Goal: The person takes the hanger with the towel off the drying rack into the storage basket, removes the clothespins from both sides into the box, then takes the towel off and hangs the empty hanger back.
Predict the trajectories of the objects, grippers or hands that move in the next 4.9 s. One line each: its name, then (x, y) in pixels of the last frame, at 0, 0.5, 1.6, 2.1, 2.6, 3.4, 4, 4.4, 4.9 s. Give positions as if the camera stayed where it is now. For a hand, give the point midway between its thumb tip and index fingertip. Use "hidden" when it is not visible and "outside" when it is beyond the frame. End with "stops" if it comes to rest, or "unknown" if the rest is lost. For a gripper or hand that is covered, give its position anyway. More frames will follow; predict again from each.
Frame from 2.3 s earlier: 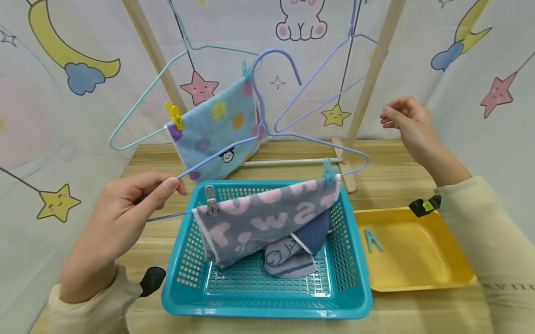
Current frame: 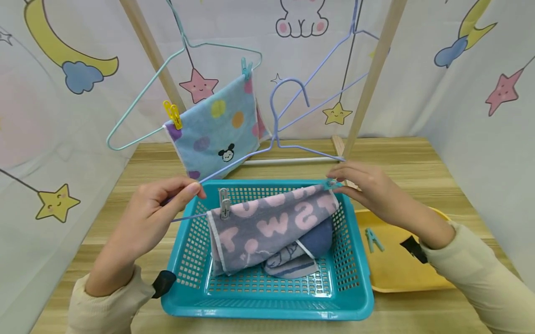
gray towel with pink letters: (272, 225) (272, 229) (271, 228) (271, 228) (272, 230) (269, 236) (267, 235) (269, 233) (272, 230)
teal clothespin: (330, 185) (327, 189) (385, 221) (370, 244) stops
gray clothespin: (225, 203) (226, 207) (223, 206) (224, 207) (231, 208) (230, 210) (228, 212) (253, 207) (319, 208)
left hand: (198, 191) (200, 196) (200, 197) (201, 197) (205, 198) stops
right hand: (327, 185) (330, 190) (376, 218) (373, 221) (304, 200) (224, 209) (233, 205) (262, 208) (321, 207)

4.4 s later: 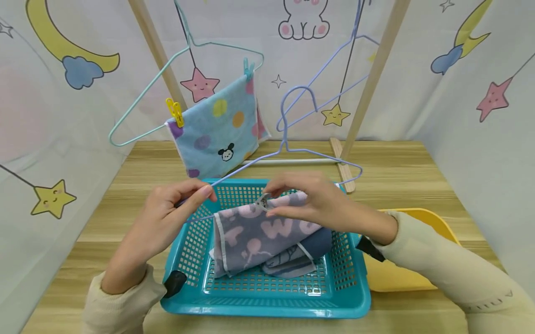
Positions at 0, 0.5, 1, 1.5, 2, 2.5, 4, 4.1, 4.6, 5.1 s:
lavender wire hanger: (284, 150) (284, 149) (280, 147) (279, 147) (280, 147) (282, 148) (275, 141) (275, 141) (269, 139) (261, 134)
gray towel with pink letters: (271, 231) (274, 228) (273, 225) (273, 226) (273, 226) (273, 228) (259, 217) (259, 212) (272, 199) (288, 194)
gray clothespin: (263, 200) (328, 202) (381, 212) (370, 259) stops
left hand: (209, 195) (210, 194) (205, 194) (203, 194) (203, 195) (207, 196) (202, 191) (203, 190) (201, 187) (198, 184)
right hand: (264, 206) (322, 206) (371, 216) (375, 222) (348, 207) (296, 199) (273, 188) (274, 183) (287, 156) (314, 132)

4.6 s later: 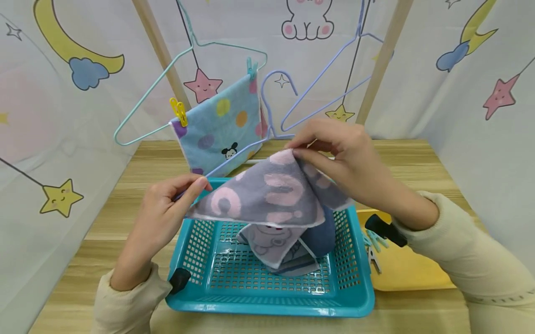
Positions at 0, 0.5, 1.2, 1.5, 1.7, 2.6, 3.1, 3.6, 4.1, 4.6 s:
lavender wire hanger: (271, 137) (263, 133) (251, 129) (246, 126) (240, 125) (236, 117) (237, 112) (238, 109) (239, 101) (247, 52)
gray towel with pink letters: (274, 197) (290, 191) (282, 211) (280, 221) (279, 226) stops
left hand: (204, 185) (201, 182) (193, 181) (187, 179) (182, 179) (182, 172) (184, 166) (186, 163) (187, 155) (191, 120)
right hand: (289, 154) (315, 130) (292, 153) (283, 180) (296, 193) (347, 158) (370, 109) (370, 75) (369, 79) (368, 80)

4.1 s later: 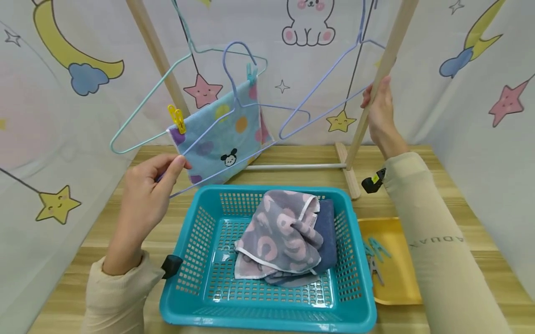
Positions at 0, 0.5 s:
lavender wire hanger: (238, 108) (245, 59)
left hand: (184, 163) (188, 127)

